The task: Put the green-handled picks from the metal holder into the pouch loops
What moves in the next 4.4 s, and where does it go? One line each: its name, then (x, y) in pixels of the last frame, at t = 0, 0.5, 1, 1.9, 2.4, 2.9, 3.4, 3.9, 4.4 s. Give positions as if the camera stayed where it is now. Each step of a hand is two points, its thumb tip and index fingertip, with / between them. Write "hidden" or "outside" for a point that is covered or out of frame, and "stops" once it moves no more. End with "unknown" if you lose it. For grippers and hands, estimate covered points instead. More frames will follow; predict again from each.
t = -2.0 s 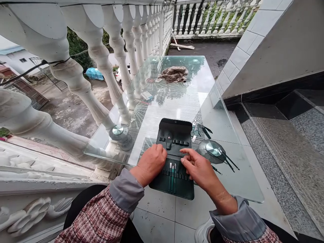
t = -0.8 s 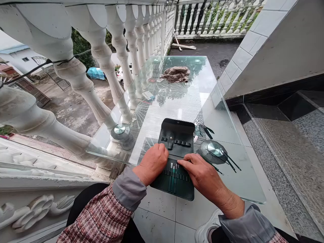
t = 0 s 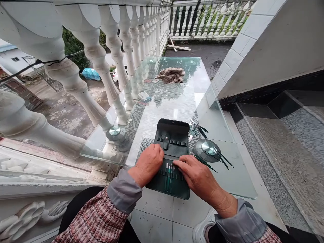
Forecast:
green-handled flat-tipped pick: (209, 166) (209, 166) (209, 166) (209, 166) (209, 166) (209, 166) (209, 166) (209, 166) (200, 183)
right hand: (183, 168)/(173, 164) (206, 158)/(206, 161) (209, 156)/(209, 161) (210, 155)/(210, 159) (213, 158)/(211, 160) (218, 154)/(215, 154) (206, 169)/(208, 159) (198, 185)/(202, 166) (203, 187)/(197, 183)

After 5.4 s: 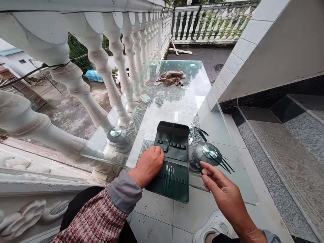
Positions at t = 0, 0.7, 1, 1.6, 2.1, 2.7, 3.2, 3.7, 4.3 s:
green-handled flat-tipped pick: (201, 171) (188, 167) (184, 167) (181, 166) (179, 167) (177, 176) (176, 178) (176, 180) (174, 163)
right hand: (204, 175)/(201, 164) (186, 162)/(186, 162) (180, 164)/(184, 166) (178, 163)/(181, 158) (178, 165)/(179, 158) (181, 167)/(176, 165) (182, 169)/(176, 165) (183, 170)/(177, 171) (188, 171)/(182, 170)

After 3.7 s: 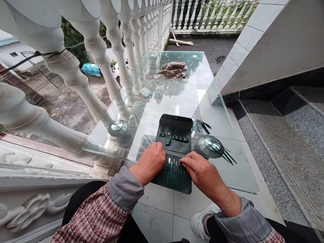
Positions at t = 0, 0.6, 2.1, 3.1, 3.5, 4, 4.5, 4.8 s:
dark green tool pouch: (173, 153) (173, 152) (169, 142) (170, 138) (173, 134) (173, 134) (170, 137) (170, 137)
green-handled flat-tipped pick: (179, 172) (177, 156) stops
thin dark green pick: (227, 155) (227, 155) (227, 155) hidden hidden hidden hidden (210, 147)
left hand: (158, 153)/(159, 154) (157, 153)/(158, 154) (153, 143)/(158, 139) (159, 141)/(160, 134) (186, 156)/(191, 148) (167, 141)/(169, 138) (162, 141)/(160, 142) (163, 141)/(161, 140)
right hand: (186, 162)/(180, 163) (192, 163)/(186, 162) (184, 149)/(180, 142) (200, 132)/(197, 125) (233, 137)/(229, 139) (212, 143)/(213, 146) (210, 145)/(211, 147) (212, 142)/(212, 146)

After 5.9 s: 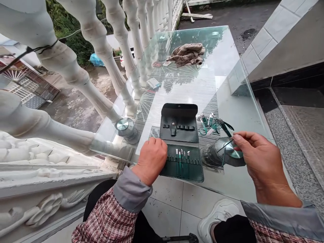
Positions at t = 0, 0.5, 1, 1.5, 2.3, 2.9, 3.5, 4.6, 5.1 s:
thin dark green pick: (226, 145) (203, 150) (200, 148) (198, 151) (199, 158) (199, 162) (199, 165) stops
left hand: (158, 150)/(160, 150) (168, 151)/(165, 141) (170, 154)/(165, 142) stops
right hand: (233, 136)/(233, 135) (207, 137)/(208, 136) (202, 138)/(199, 136) (198, 142)/(194, 142) (203, 152)/(195, 152) (205, 153)/(196, 153) (197, 150)/(202, 156) (201, 150)/(202, 155) (200, 148)/(199, 152)

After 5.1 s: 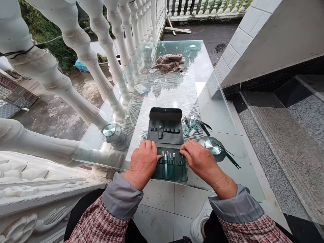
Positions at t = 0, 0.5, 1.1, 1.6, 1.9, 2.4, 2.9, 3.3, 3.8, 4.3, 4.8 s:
slim green metal-tipped pick: (226, 151) (226, 151) (226, 151) (226, 151) (226, 151) (218, 150) (211, 150) (206, 150) (185, 151) stops
right hand: (184, 149)/(183, 153) (182, 156)/(183, 157) (196, 147)/(194, 148) (185, 164)/(194, 167) (181, 170)/(190, 170) (206, 148)/(209, 150) (201, 150)/(209, 156) (207, 153)/(208, 158) (187, 151)/(187, 144) (185, 147)/(184, 141) (182, 146)/(183, 146)

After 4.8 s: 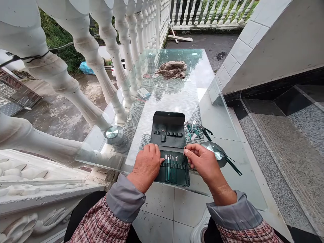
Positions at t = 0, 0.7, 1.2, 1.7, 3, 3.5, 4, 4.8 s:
slim green metal-tipped pick: (186, 155) (184, 157) (181, 157) (181, 158) (181, 162) (181, 167) stops
right hand: (184, 150)/(185, 150) (184, 150)/(185, 157) (183, 154)/(185, 162) (181, 147)/(183, 153) (185, 150)/(180, 153) (185, 154)/(182, 157) (187, 152)/(182, 154) (195, 157)/(185, 154)

